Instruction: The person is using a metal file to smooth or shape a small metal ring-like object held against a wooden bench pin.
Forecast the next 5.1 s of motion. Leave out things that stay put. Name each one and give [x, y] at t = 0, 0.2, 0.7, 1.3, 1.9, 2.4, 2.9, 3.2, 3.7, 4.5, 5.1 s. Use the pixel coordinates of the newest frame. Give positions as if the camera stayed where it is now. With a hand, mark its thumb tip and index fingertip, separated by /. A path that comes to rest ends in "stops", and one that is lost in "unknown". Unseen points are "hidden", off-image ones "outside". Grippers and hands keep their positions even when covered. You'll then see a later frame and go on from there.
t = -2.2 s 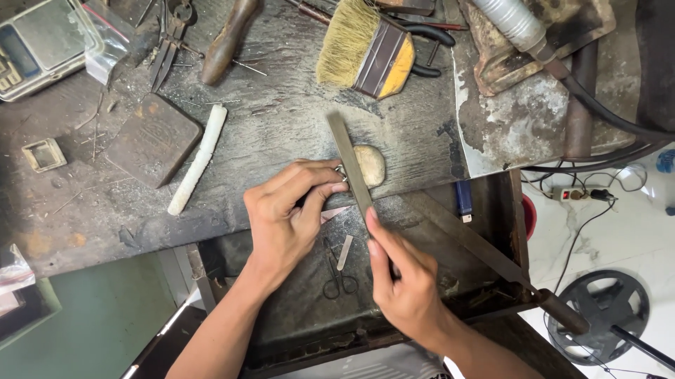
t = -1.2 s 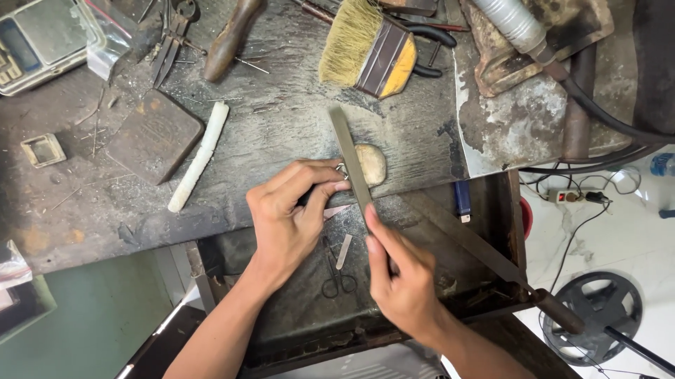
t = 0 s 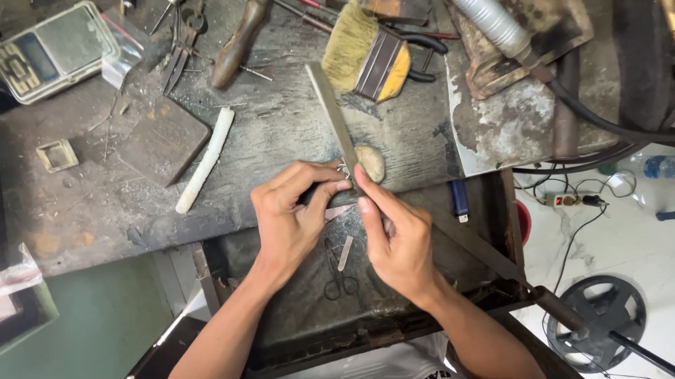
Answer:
flat metal file: [339, 125] [371, 184] [349, 152] [375, 229] [348, 140] [360, 192] [364, 167] [369, 224] [338, 127] [338, 127] [363, 202]
left hand: [344, 177]/[343, 184] [344, 178]/[346, 180] [337, 176]/[344, 181] [341, 178]/[344, 182] [342, 180]/[343, 184] [333, 174]/[340, 181] [333, 177]/[340, 184] [329, 174]/[338, 182] [338, 178]/[339, 185] [330, 173]/[339, 182] [332, 174]/[339, 180]
right hand: [366, 200]/[357, 172] [384, 255]/[386, 229] [363, 226]/[365, 197] [383, 286]/[386, 261] [371, 219]/[363, 191] [367, 257]/[370, 231] [377, 243]/[378, 213] [379, 285]/[379, 260] [364, 203]/[352, 175] [355, 205]/[353, 176] [372, 265]/[376, 238]

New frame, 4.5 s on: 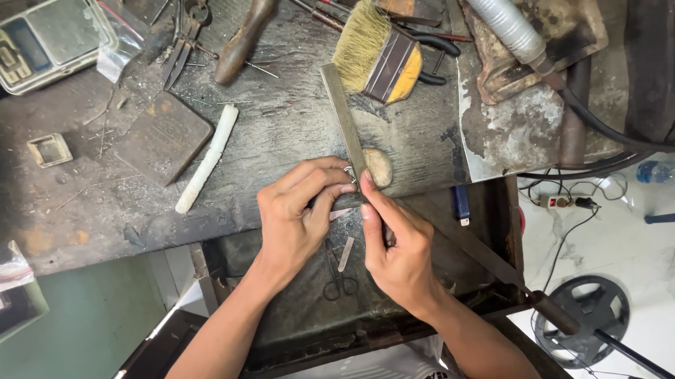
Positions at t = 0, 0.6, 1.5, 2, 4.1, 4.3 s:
flat metal file: [349, 130] [370, 205] [368, 200] [373, 163] [416, 208] [415, 206]
right hand: [365, 209]/[363, 180] [377, 268]/[383, 242] [378, 266]/[382, 241] [384, 242]/[388, 216] [415, 265]/[428, 238] [416, 267]/[429, 239]

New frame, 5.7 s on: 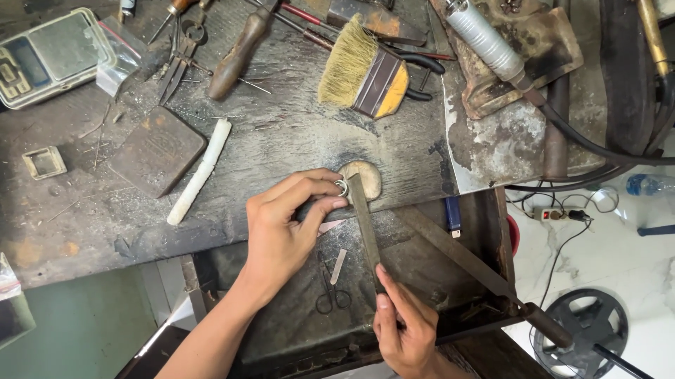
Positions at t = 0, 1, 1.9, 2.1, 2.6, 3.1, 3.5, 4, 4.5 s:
flat metal file: [367, 232] [348, 155] [355, 191] [338, 142] [372, 235] [337, 144] [370, 237] [337, 138] [365, 231]
left hand: [342, 195]/[339, 196] [334, 189]/[339, 194] [331, 186]/[336, 195] [335, 189]/[340, 196] [335, 189]/[338, 195] [331, 187]/[339, 197] [333, 188]/[337, 198] [340, 190]/[338, 198] [328, 188]/[337, 198]
right hand: [381, 301]/[377, 274] [355, 232]/[358, 204] [364, 260]/[366, 231] [357, 218]/[351, 190] [384, 299]/[383, 272] [355, 220]/[355, 191] [376, 296]/[381, 272] [357, 214]/[349, 186] [372, 291]/[376, 267]

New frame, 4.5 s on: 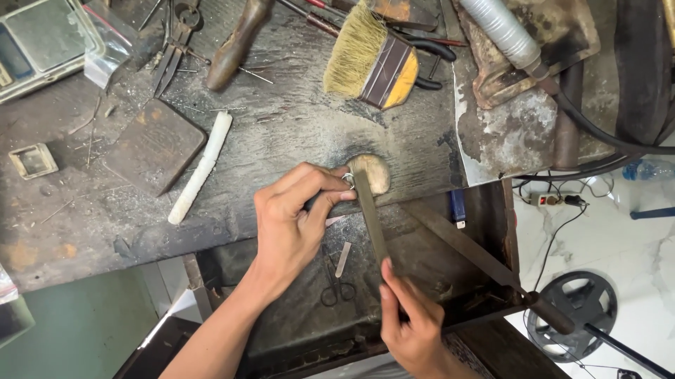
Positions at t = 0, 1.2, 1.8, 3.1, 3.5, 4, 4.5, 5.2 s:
flat metal file: [374, 226] [348, 133] [366, 197] [377, 164] [365, 195] [379, 193] [346, 141] [363, 193]
right hand: [383, 287]/[388, 263] [365, 209]/[360, 184] [375, 265]/[381, 237] [388, 245]/[387, 218] [375, 258]/[379, 233] [388, 265]/[392, 239] [363, 217]/[359, 192] [368, 260]/[374, 234]

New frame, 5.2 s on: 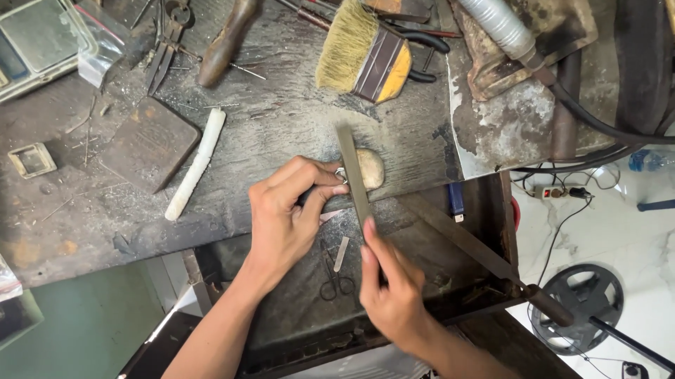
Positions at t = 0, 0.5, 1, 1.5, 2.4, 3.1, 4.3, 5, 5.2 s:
flat metal file: [359, 186] [367, 204] [338, 130] [368, 223] [408, 221] [404, 212] [403, 207] [388, 217] [375, 224]
left hand: [334, 179]/[341, 190] [333, 182]/[338, 192] [338, 185]/[337, 193] [327, 179]/[333, 194] [340, 187]/[336, 176] [335, 187]/[334, 165] [337, 186]/[340, 176] [340, 187]/[337, 187] [333, 185]/[338, 185]
right hand: [364, 252]/[370, 227] [376, 271]/[382, 247] [354, 208]/[350, 181] [376, 281]/[381, 257] [407, 280]/[423, 253] [401, 272]/[419, 239] [399, 272]/[418, 239] [395, 290]/[404, 258] [388, 294]/[393, 265]

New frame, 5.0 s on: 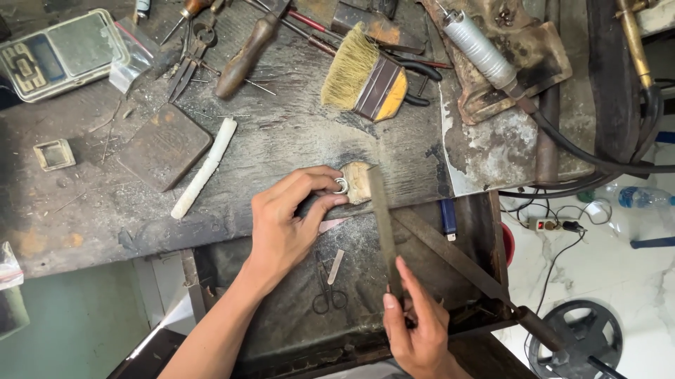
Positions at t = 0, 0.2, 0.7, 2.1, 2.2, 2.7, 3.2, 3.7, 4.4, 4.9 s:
flat metal file: [385, 227] [372, 234] [366, 238] [347, 164] [340, 142] [365, 234] [357, 167] [346, 166] [358, 211] [369, 188]
right hand: [389, 299]/[398, 267] [382, 303]/[388, 274] [378, 303]/[376, 275] [355, 235]/[359, 210] [353, 216]/[350, 191] [372, 293]/[375, 270] [368, 243]/[369, 216] [357, 235]/[360, 210] [363, 267]/[368, 245] [374, 261]/[378, 237]

